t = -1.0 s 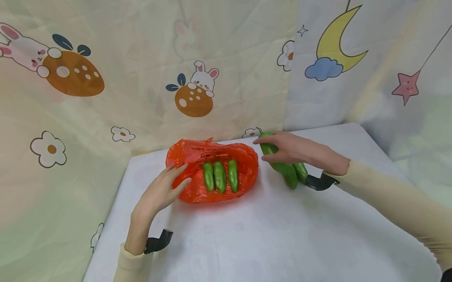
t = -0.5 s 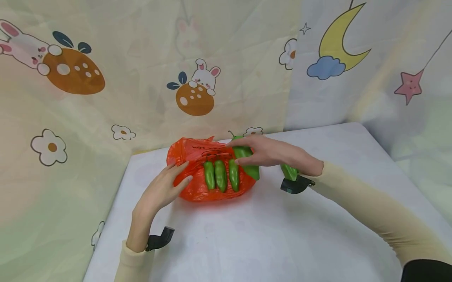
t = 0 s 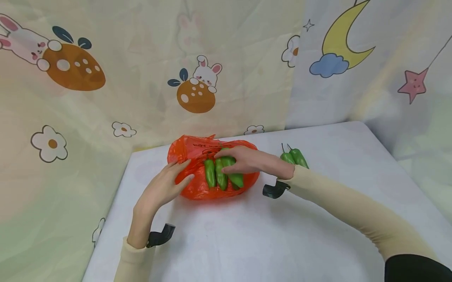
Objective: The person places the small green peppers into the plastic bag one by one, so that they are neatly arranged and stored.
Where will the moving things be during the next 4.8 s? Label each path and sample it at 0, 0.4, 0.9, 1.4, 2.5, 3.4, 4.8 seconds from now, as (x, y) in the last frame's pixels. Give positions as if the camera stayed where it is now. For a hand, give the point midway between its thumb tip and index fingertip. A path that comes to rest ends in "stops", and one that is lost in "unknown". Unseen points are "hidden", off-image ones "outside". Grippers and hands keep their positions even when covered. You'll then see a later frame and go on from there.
right hand: (220, 166) (220, 165) (222, 168) (222, 167) (227, 162) (284, 158) (306, 167)

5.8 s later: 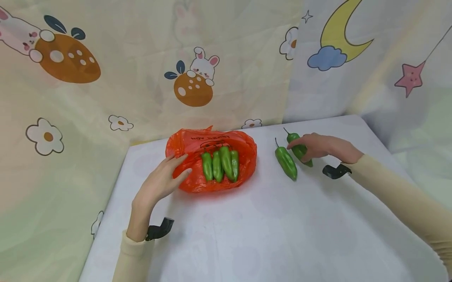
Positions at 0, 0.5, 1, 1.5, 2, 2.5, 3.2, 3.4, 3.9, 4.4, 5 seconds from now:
small green pepper: (299, 149) (287, 140) (267, 138) (238, 144) (215, 159) (215, 165) stops
right hand: (300, 155) (286, 150) (266, 147) (236, 154) (213, 166) (209, 165) (210, 164) (210, 162) (212, 159) (218, 153) (243, 141)

